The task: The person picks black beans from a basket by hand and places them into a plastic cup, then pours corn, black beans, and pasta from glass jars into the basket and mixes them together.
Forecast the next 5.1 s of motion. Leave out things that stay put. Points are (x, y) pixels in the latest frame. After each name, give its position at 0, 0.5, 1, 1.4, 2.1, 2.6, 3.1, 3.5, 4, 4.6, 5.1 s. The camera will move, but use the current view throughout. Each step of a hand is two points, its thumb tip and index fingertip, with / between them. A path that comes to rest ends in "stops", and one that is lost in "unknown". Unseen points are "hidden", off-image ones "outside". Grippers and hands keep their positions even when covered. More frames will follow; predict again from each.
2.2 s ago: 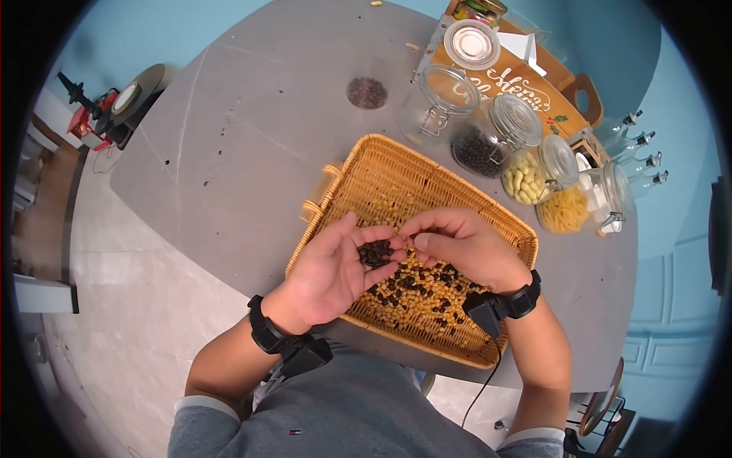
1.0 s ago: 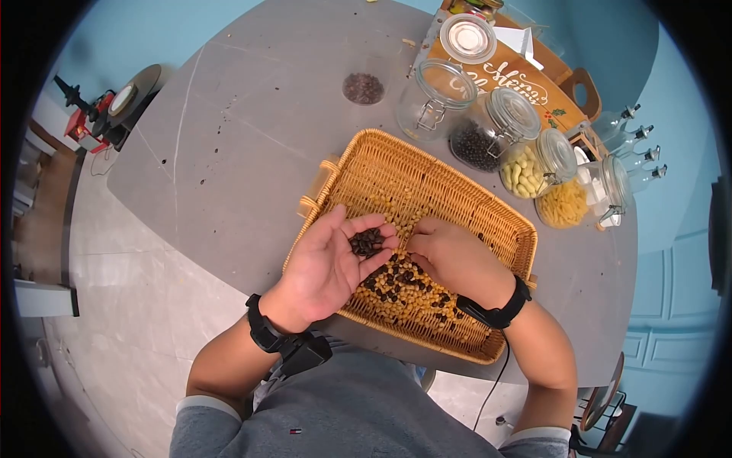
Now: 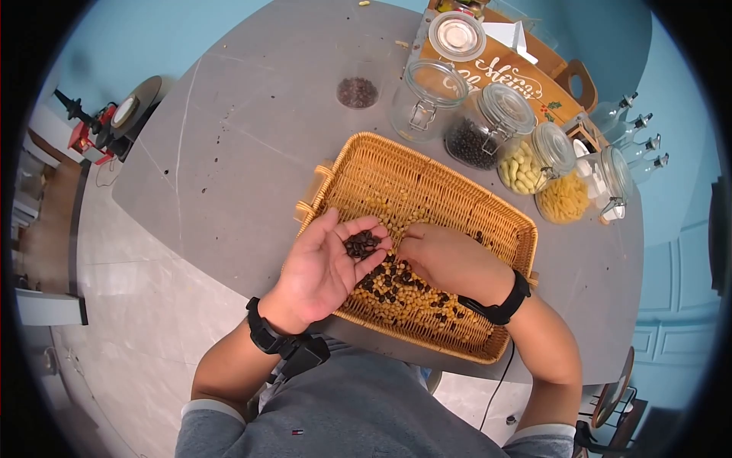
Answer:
handful of black beans: (361, 244) (358, 245) (354, 242) (357, 243) (354, 242) (353, 242) (346, 240) (343, 240) (350, 222) (422, 261) (408, 23)
left hand: (331, 207)/(377, 222) (331, 208)/(375, 223) (326, 206)/(366, 219) (328, 207)/(368, 220) (326, 208)/(365, 218) (326, 207)/(365, 218) (315, 207)/(356, 214) (311, 206)/(351, 212) (314, 192)/(365, 192) (328, 230)/(429, 199) (277, 199)/(307, 214)
right hand: (413, 263)/(409, 257) (401, 257)/(396, 249) (397, 266)/(394, 258) (398, 252)/(397, 242) (398, 268)/(392, 259) (400, 259)/(397, 249) (387, 262)/(382, 253) (390, 256)/(383, 250) (407, 191)/(381, 190) (446, 226)/(430, 220) (411, 1)/(400, 8)

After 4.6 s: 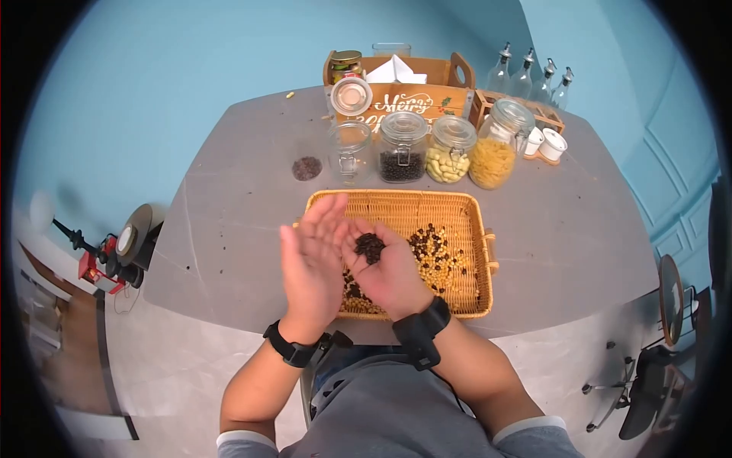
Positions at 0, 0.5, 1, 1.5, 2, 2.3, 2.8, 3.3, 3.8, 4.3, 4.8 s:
handful of black beans: (368, 246) (311, 107) hidden hidden hidden hidden hidden hidden hidden hidden hidden
left hand: (284, 222)/(338, 199) (270, 245)/(289, 245) (277, 242)/(295, 242) (252, 256)/(267, 250) (271, 260)/(289, 256) (295, 249)/(322, 247) (288, 254)/(314, 250) (288, 253)/(316, 248) (276, 256)/(307, 249) (282, 257)/(307, 253) (274, 260)/(303, 252)
right hand: (374, 219)/(359, 217) (307, 91)/(302, 99) (273, 115)/(280, 125) (321, 236)/(316, 231) (347, 265)/(343, 262) (338, 250)/(337, 246) (342, 253)/(342, 252) (358, 267)/(356, 263) (345, 271)/(344, 267) (338, 257)/(331, 253) (347, 276)/(343, 272)

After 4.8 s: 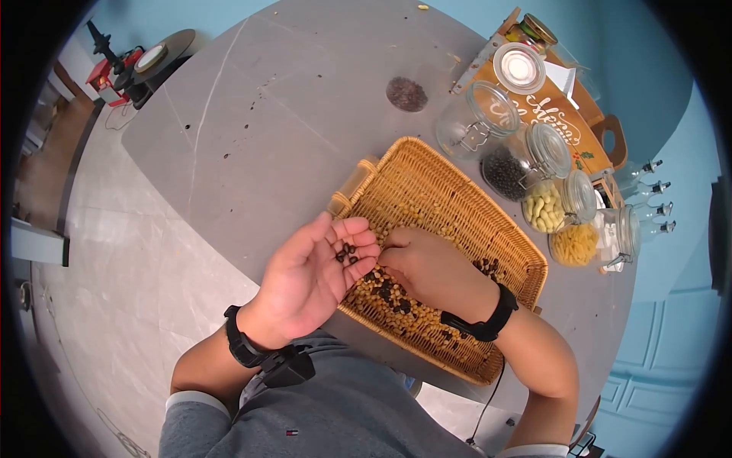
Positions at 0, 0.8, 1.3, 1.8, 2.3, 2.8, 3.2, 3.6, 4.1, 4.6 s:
right hand: (391, 273)/(390, 265) (396, 273)/(396, 267) (383, 280)/(374, 275) (389, 259)/(389, 251) (403, 273)/(403, 270) (385, 267)/(382, 259) (387, 263)/(381, 257) (387, 253)/(388, 248) (386, 263)/(387, 259) (389, 260)/(391, 255)

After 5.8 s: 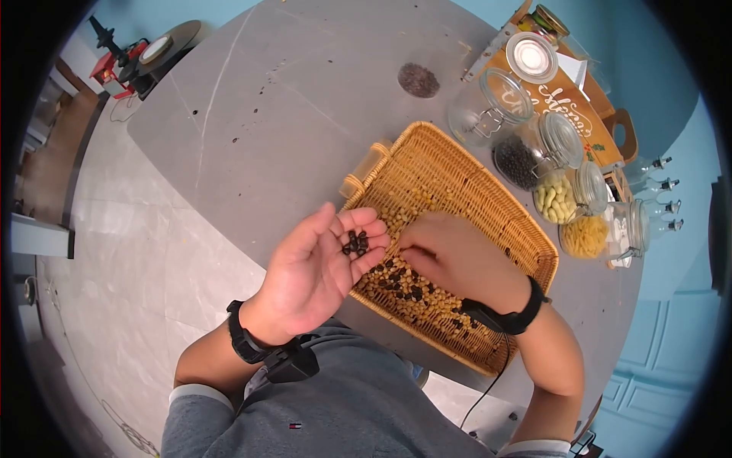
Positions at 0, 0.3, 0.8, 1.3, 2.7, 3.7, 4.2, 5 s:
handful of black beans: (356, 243) (362, 244) (358, 240) (357, 239) (357, 238) (372, 246) (391, 241) (389, 225)
left hand: (325, 202)/(375, 214) (335, 202)/(383, 216) (326, 196)/(376, 212) (323, 197)/(375, 212) (323, 193)/(377, 210) (344, 199)/(389, 217) (368, 195)/(408, 215) (363, 180)/(405, 199)
right hand: (410, 255)/(408, 251) (405, 247)/(406, 243) (401, 271)/(393, 263) (393, 276)/(377, 265) (395, 292)/(388, 285) (402, 303)/(387, 297) (446, 254)/(441, 245) (429, 267)/(423, 262)

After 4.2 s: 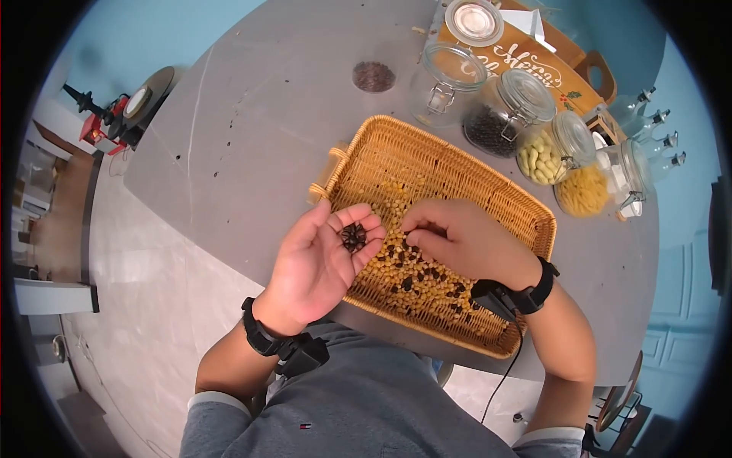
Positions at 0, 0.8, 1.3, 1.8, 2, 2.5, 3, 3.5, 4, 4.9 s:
handful of black beans: (353, 237) (351, 222) (349, 217) (349, 216) (350, 217) (349, 218) (350, 218) (363, 227) (362, 222) (377, 229)
left hand: (321, 198)/(366, 209) (316, 185)/(364, 194) (316, 181)/(363, 189) (318, 182)/(365, 189) (319, 182)/(366, 189) (318, 182)/(365, 189) (325, 184)/(366, 192) (338, 186)/(380, 197) (342, 187)/(377, 198) (354, 189)/(391, 203)
right hand: (415, 239)/(409, 231) (403, 256)/(397, 251) (402, 250)/(399, 245) (407, 247)/(400, 236) (404, 259)/(401, 253) (411, 244)/(400, 234) (383, 269)/(380, 264) (397, 227)/(394, 217) (417, 232)/(411, 226) (419, 228)/(416, 219)

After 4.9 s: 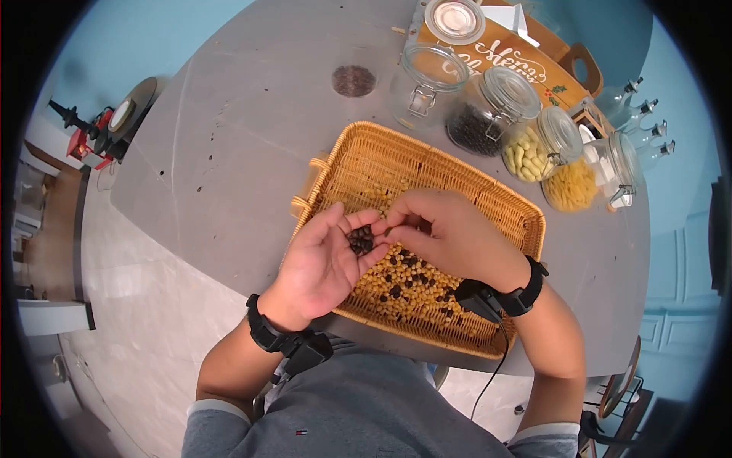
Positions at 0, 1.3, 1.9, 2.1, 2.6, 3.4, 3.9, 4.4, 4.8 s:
right hand: (404, 236)/(400, 227) (397, 267)/(391, 259) (391, 286)/(391, 276) (399, 266)/(397, 259) (396, 237)/(388, 227) (414, 276)/(404, 265) (401, 307)/(388, 293) (406, 294)/(400, 288) (394, 305)/(392, 302)

